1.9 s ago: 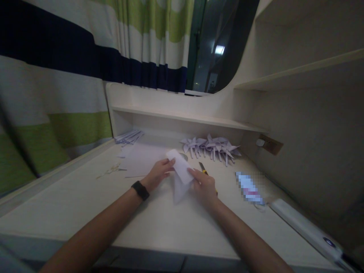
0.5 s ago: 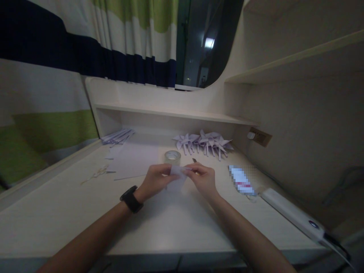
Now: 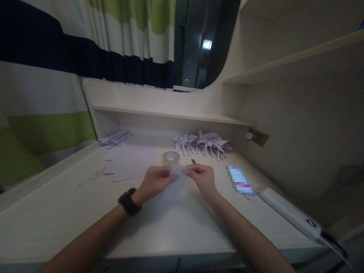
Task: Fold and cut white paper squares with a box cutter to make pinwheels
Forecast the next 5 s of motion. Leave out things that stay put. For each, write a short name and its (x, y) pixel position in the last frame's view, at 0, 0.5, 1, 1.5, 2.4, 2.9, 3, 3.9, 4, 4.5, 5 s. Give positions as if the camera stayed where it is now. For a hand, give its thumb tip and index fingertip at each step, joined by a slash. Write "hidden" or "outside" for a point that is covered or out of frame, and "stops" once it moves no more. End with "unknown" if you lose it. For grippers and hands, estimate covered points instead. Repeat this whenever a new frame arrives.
folded white paper sheet: (175, 183) (173, 186) (172, 187) (170, 191) (165, 186) (164, 183) (164, 184) (166, 181) (166, 181) (170, 173) (177, 175)
left hand: (178, 177)/(178, 176) (178, 175)/(178, 174) (178, 174)/(177, 173) (177, 176)/(174, 178) (171, 173)/(168, 174) (171, 172)/(164, 175) (171, 173)/(163, 176) (168, 172)/(163, 176) (168, 172)/(163, 175) (173, 165)/(169, 167) (178, 176)/(181, 174)
right hand: (183, 170)/(184, 170) (183, 168)/(184, 173) (180, 171)/(181, 176) (176, 178)/(178, 185) (174, 188)/(178, 190) (176, 182)/(177, 185) (177, 182)/(177, 184) (177, 182)/(176, 173) (177, 183)/(177, 173) (176, 178)/(177, 179) (183, 177)/(181, 172)

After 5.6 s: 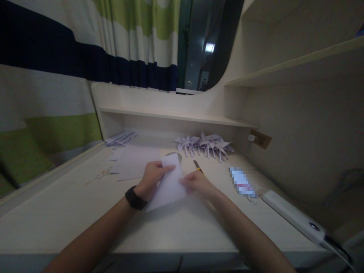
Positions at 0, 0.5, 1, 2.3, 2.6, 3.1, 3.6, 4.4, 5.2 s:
folded white paper sheet: (169, 184) (169, 184) (173, 194) (170, 200) (165, 191) (150, 179) (158, 186) (157, 188) (169, 196)
left hand: (177, 167)/(173, 170) (177, 172)/(176, 172) (182, 179)/(183, 180) (175, 168)/(173, 172) (165, 163)/(164, 165) (159, 163)/(155, 165) (170, 174)/(166, 179) (170, 174)/(167, 178) (171, 166)/(170, 168)
right hand: (179, 180)/(183, 188) (180, 181)/(183, 187) (182, 173)/(182, 177) (179, 183)/(180, 186) (178, 186)/(180, 189) (176, 184)/(175, 177) (175, 184)/(172, 181) (175, 185)/(172, 183) (177, 179)/(176, 182)

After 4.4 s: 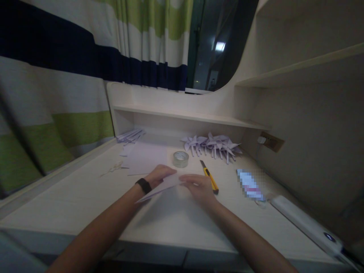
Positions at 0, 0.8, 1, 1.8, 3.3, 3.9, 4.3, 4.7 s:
folded white paper sheet: (165, 184) (176, 193) (175, 195) hidden (188, 190) (196, 199) (193, 199) (172, 199)
left hand: (177, 172)/(174, 176) (178, 164)/(177, 166) (179, 166)/(177, 169) unknown
right hand: (182, 183)/(180, 180) (184, 177)/(182, 180) (187, 181)/(186, 182) (225, 165)/(227, 163) (191, 177)/(194, 182) (196, 184)/(198, 186) (192, 183)/(194, 185) (197, 175)/(197, 181)

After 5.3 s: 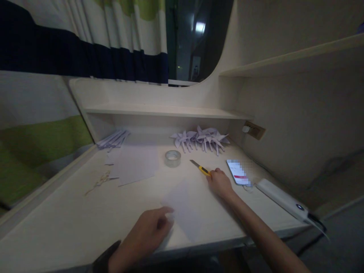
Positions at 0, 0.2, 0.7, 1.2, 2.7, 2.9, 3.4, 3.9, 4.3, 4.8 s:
folded white paper sheet: (185, 208) (194, 215) (197, 218) (187, 208) (182, 202) (184, 206) (179, 202) (180, 204) (180, 205) (184, 206)
yellow box cutter: (206, 172) (208, 178) (212, 202) (213, 210) (206, 202) (206, 203) (201, 201) (204, 205) (204, 208) (204, 210)
left hand: (172, 221)/(175, 211) (185, 230)/(189, 209) (190, 233)/(185, 208) (180, 205)/(173, 202) (175, 201)/(175, 192) (179, 204)/(183, 196) (188, 210)/(193, 198) unknown
right hand: (209, 176)/(211, 176) (215, 185)/(212, 182) (225, 207)/(215, 201) (226, 214)/(213, 208) (218, 204)/(207, 201) (216, 205)/(207, 203) (201, 206)/(196, 199) (199, 208)/(195, 203) (200, 211)/(198, 207) (201, 212)/(198, 207)

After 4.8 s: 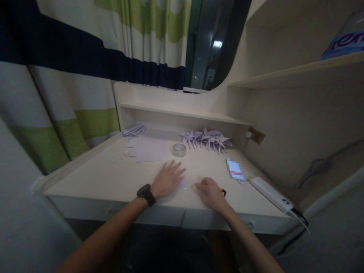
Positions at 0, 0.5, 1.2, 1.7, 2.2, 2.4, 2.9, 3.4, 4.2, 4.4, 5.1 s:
folded white paper sheet: (184, 181) (182, 181) (182, 182) (181, 183) (183, 197) (176, 175) (171, 173) (173, 177) (177, 182) stops
yellow box cutter: (199, 188) (198, 188) (197, 189) (209, 189) (215, 181) (216, 181) (208, 184) (201, 179) (193, 182) (194, 180) (194, 185)
right hand: (196, 189)/(195, 187) (195, 188)/(193, 187) (195, 190)/(192, 188) (208, 190)/(204, 187) (216, 183)/(213, 178) (216, 182)/(214, 177) (207, 184)/(206, 184) (201, 181)/(199, 181) (191, 184)/(189, 183) (192, 182)/(189, 179) (192, 186)/(189, 184)

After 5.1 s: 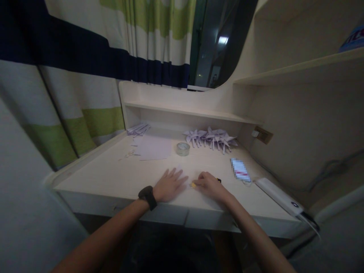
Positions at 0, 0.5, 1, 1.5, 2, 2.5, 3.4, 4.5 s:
folded white paper sheet: (181, 180) (181, 180) (181, 181) (183, 184) (183, 183) (182, 182) (177, 177) (180, 166)
yellow box cutter: (197, 184) (197, 185) (198, 188) (199, 191) (193, 191) (202, 191) (213, 164) (215, 167)
right hand: (195, 186)/(192, 184) (194, 188)/(191, 186) (195, 190)/(192, 188) (198, 193)/(195, 192) (194, 192)/(190, 190) (202, 193)/(198, 190) (209, 161)/(214, 163) (189, 207)/(182, 204)

